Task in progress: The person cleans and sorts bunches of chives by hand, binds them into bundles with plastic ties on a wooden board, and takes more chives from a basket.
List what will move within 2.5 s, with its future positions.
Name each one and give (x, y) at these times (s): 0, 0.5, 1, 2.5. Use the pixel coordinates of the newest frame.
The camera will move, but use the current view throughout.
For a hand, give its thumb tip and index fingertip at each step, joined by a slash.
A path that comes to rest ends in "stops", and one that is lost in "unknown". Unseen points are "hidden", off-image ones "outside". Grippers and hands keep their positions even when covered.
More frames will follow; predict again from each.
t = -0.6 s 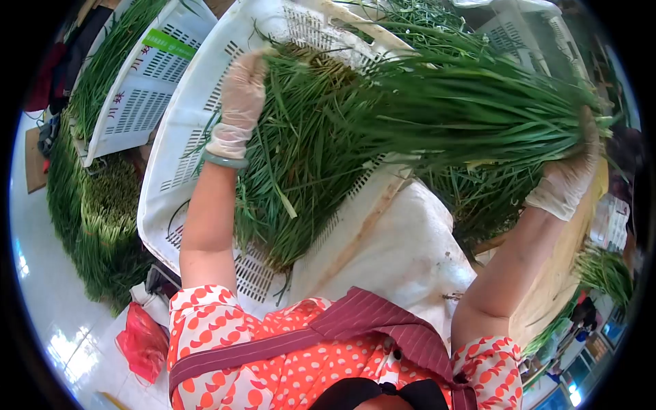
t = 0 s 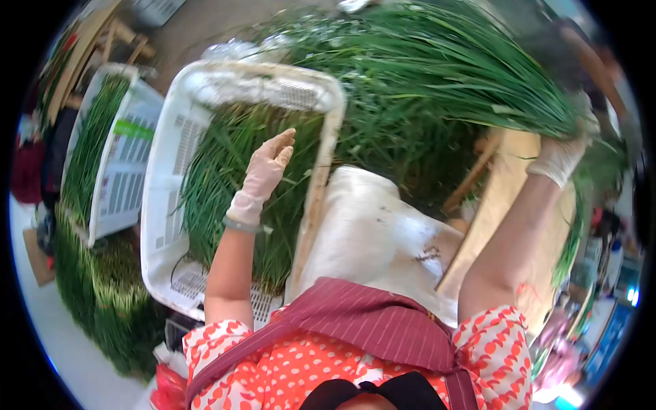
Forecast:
large bunch of green chives: (477, 74) (509, 169) (506, 189) (588, 215)
left hand: (291, 150)/(292, 133) (494, 217)/(487, 212) (502, 174)/(491, 170) (606, 239)/(609, 209)
right hand: (578, 116)/(572, 102) (549, 225)/(546, 211) (548, 245)/(544, 232) (587, 211)/(592, 178)

